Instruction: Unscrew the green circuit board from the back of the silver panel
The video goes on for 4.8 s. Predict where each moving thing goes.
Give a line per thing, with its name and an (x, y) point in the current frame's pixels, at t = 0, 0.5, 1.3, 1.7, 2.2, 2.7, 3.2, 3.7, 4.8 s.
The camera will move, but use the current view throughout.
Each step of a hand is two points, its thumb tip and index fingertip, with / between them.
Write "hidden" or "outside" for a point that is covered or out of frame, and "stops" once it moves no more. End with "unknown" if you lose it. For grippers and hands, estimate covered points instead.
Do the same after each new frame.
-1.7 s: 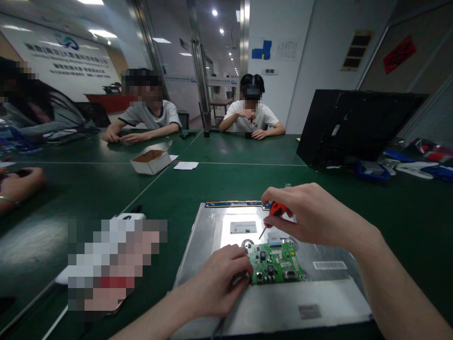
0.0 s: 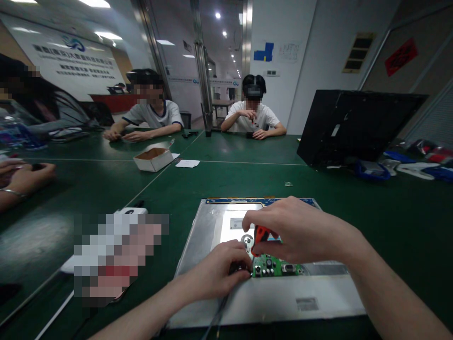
orange-handled screwdriver: (260, 239) (258, 242) (257, 243) stops
right hand: (257, 248)/(253, 242) (254, 251)/(254, 248) (254, 254)/(253, 249) (254, 255)/(254, 252) (251, 254)/(252, 250) (255, 255)/(254, 252) (252, 253)/(254, 251) (258, 257)/(258, 257) (260, 257)/(256, 254)

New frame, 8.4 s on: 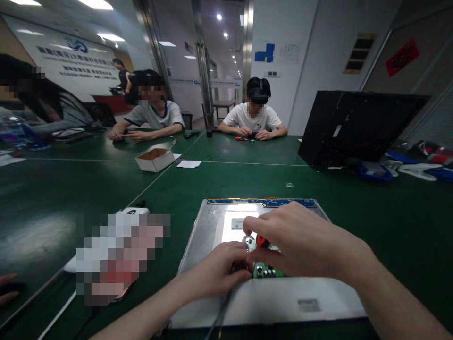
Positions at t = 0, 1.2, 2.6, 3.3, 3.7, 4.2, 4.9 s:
orange-handled screwdriver: (261, 243) (260, 246) (263, 243) (262, 244) (263, 244) (264, 240) (265, 232)
right hand: (257, 251)/(257, 247) (263, 260)/(257, 253) (261, 249)/(260, 249) (261, 253)/(258, 249) (257, 251)/(255, 247) (261, 249)/(259, 245) (260, 240)/(260, 235)

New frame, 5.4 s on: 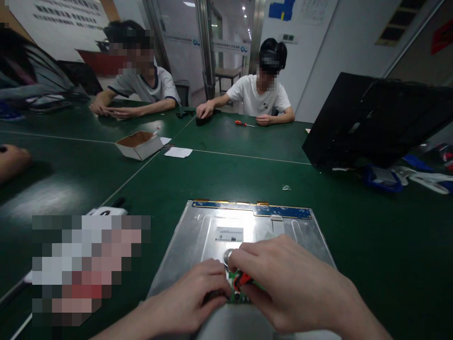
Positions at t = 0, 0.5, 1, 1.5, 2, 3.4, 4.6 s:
orange-handled screwdriver: (243, 279) (240, 283) (230, 294) (234, 294) (242, 306) (240, 304) (242, 298)
right hand: (246, 289)/(243, 287) (235, 292)/(239, 288) (243, 315)/(230, 302) (230, 299)/(233, 296) (243, 313)/(243, 311) (243, 320)/(234, 310) (240, 316)/(240, 305)

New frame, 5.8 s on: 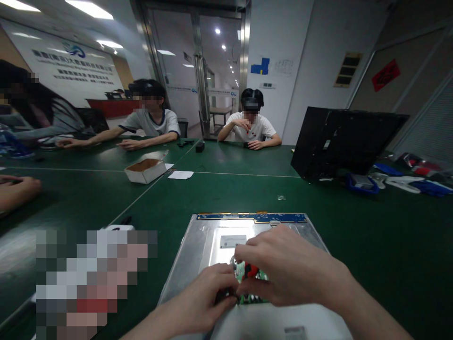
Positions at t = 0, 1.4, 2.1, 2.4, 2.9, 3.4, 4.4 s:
orange-handled screwdriver: (251, 271) (247, 277) (250, 273) (249, 275) (249, 278) (245, 279) (241, 292)
right hand: (244, 289)/(249, 278) (245, 291)/(243, 279) (250, 282)/(248, 277) (250, 288)/(247, 279) (252, 291)/(244, 281) (254, 294)/(246, 286) (244, 303)/(234, 295)

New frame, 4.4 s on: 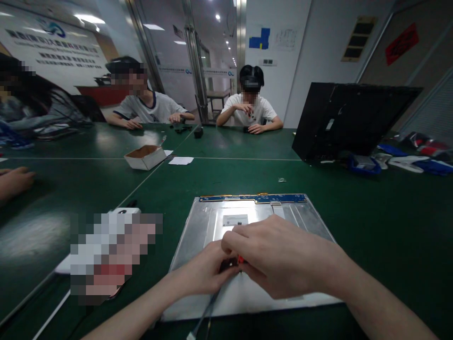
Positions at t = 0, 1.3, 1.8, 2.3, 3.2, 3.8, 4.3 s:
orange-handled screwdriver: (241, 260) (244, 250) (243, 245) (242, 242) (245, 241) (247, 239) (244, 242)
right hand: (244, 269)/(234, 262) (247, 262)/(242, 252) (241, 252)/(241, 247) (237, 249)/(238, 243) (238, 255)/(240, 243) (239, 249)/(244, 241) (239, 252)/(242, 246)

